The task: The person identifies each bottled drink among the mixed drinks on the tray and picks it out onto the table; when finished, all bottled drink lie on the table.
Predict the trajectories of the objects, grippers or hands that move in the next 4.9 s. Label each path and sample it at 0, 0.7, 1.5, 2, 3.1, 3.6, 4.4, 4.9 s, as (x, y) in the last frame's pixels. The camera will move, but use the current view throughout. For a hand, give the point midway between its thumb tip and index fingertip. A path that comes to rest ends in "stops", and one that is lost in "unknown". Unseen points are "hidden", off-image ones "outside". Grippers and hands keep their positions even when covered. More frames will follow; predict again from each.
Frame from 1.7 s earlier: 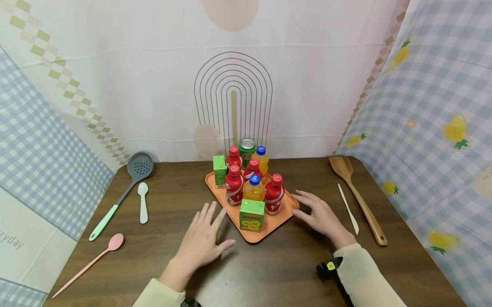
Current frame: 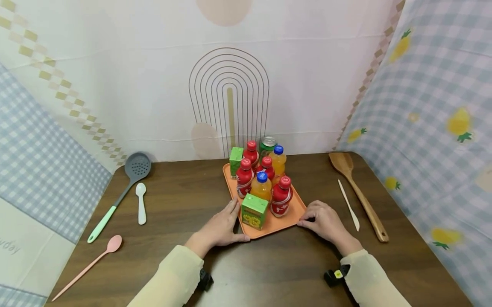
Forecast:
orange tray: (264, 200) (277, 195) stops
orange soda bottle with blue cap: (261, 187) (271, 184) (272, 184) (272, 184) (273, 185) (273, 185) (272, 181) (264, 171)
red drink bottle: (245, 178) (260, 170) (267, 166) stops
left hand: (247, 220) (251, 212) (247, 210) (252, 198) (279, 172) (279, 173) (277, 167) (262, 155)

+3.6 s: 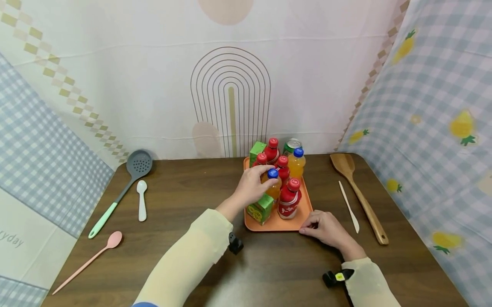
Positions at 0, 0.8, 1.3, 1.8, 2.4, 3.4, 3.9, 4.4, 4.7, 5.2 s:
orange soda bottle with blue cap: (273, 185) (272, 181) (263, 171) (224, 175) (186, 185) (181, 187) stops
left hand: (278, 174) (277, 167) (262, 154) (223, 159) (186, 167) (178, 168) stops

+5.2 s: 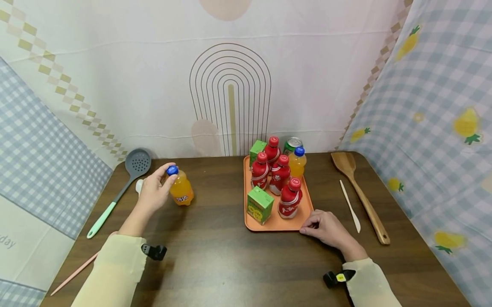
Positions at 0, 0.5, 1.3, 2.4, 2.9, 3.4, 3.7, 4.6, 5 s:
red drink bottle: (291, 199) (291, 199) (291, 199) (291, 201) (290, 201) (288, 199) (284, 191) (265, 166) (240, 168)
left hand: (178, 169) (177, 167) (258, 178) (302, 183) (300, 184) (298, 182) (293, 174) (268, 148) (244, 148)

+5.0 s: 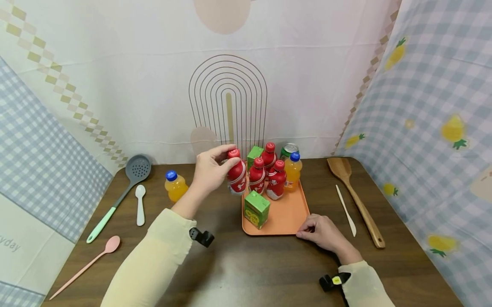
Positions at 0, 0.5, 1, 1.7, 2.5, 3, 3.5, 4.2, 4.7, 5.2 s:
red drink bottle: (237, 172) (216, 187) (207, 192) (206, 191) (201, 190) (201, 190) (201, 190) (200, 190) (201, 190) (197, 185)
left hand: (241, 152) (218, 167) (209, 173) (208, 175) (202, 174) (201, 173) (201, 173) (201, 173) (201, 172) (206, 168)

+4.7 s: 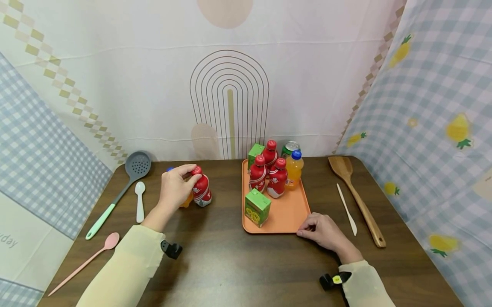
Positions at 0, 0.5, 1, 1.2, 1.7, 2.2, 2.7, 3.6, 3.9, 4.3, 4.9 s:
red drink bottle: (258, 173) (258, 173) (258, 173) (258, 173) (258, 173) (258, 175) (257, 175) (257, 176) (255, 175) (251, 170) (238, 175)
left hand: (201, 170) (206, 166) (238, 159) (252, 157) (268, 156) (266, 159) (266, 160) (266, 160) (262, 160) (258, 153) (245, 154)

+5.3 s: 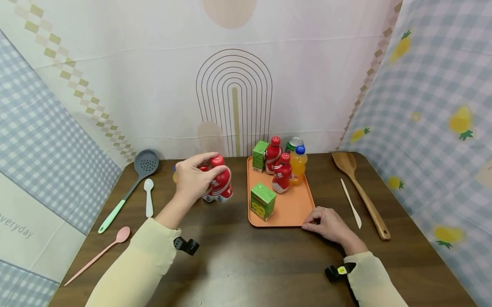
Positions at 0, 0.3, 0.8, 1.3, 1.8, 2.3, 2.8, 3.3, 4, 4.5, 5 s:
red drink bottle: (221, 180) (207, 185) (189, 201) (182, 203) stops
left hand: (224, 159) (208, 166) (185, 181) (179, 186) stops

